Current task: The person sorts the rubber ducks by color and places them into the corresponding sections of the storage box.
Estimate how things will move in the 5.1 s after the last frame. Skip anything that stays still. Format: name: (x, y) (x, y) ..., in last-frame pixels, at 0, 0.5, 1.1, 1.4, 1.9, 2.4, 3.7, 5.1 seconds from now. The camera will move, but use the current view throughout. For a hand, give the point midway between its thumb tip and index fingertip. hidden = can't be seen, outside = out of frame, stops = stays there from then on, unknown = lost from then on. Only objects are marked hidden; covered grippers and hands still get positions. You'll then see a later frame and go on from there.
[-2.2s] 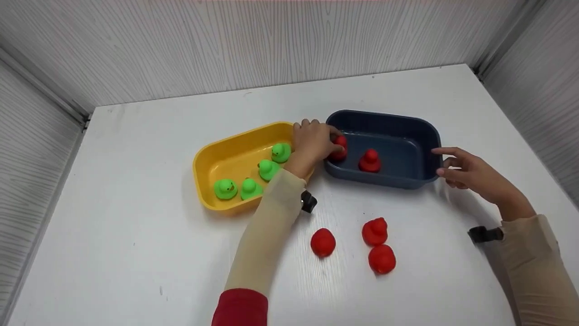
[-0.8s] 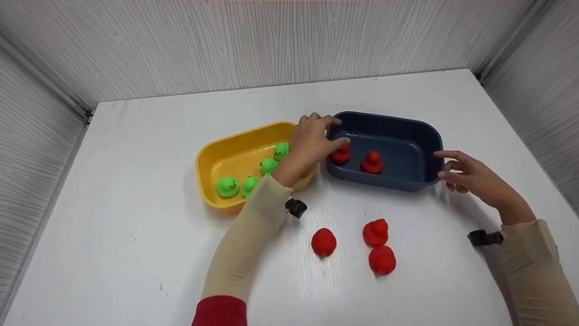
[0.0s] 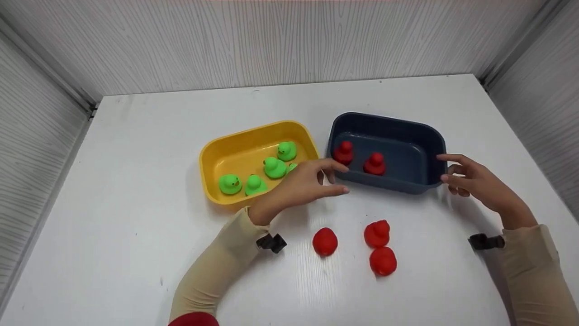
red rubber duck: (325, 242) (325, 242) (326, 242) (326, 242) (327, 241) (337, 229) (391, 166) (408, 170)
left hand: (344, 178) (326, 214) (323, 240) (322, 242) (323, 241) (333, 226) (389, 161) (406, 166)

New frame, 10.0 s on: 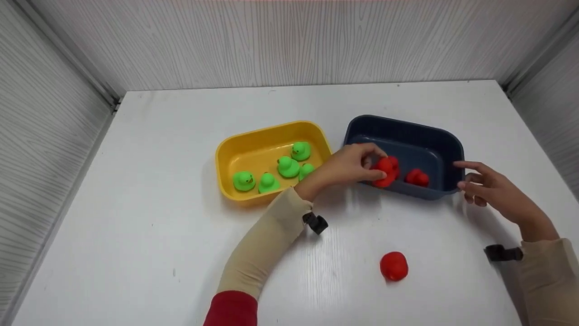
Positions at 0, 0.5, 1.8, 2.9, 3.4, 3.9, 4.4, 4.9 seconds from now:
red rubber duck: (385, 172) (378, 156) (371, 164) stops
left hand: (381, 164) (378, 149) (368, 157) (374, 154) (396, 182) (400, 227) (395, 251) (395, 265)

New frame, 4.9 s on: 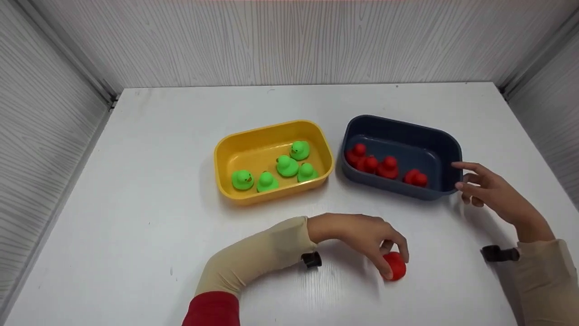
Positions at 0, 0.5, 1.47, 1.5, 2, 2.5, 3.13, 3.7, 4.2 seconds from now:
red rubber duck: (394, 266) (394, 267) (399, 262) (401, 260) (419, 232) (422, 187) (425, 169) (429, 160) (423, 157)
left hand: (393, 264) (391, 268) (395, 258) (397, 257) (415, 230) (419, 186) (425, 163) (429, 155) (424, 152)

